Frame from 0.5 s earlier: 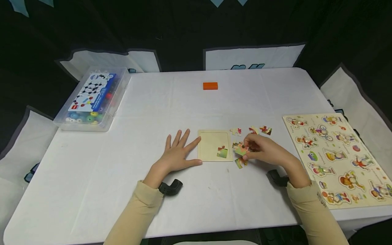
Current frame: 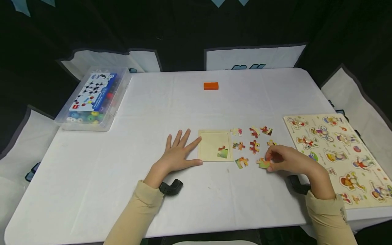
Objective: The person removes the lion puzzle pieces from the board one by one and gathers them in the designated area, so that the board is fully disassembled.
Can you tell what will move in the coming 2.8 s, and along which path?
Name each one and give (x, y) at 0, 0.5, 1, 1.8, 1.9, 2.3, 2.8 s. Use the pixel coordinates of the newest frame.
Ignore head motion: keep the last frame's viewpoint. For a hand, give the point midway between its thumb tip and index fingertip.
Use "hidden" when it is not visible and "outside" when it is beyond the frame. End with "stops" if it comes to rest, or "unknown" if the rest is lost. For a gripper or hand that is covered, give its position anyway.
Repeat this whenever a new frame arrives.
green and red corner puzzle piece: (223, 152) (223, 152) (224, 153) (228, 153) (230, 152) (255, 151) hidden
right hand: (260, 164) (231, 151) (219, 156) (223, 153) (225, 151) (250, 150) unknown

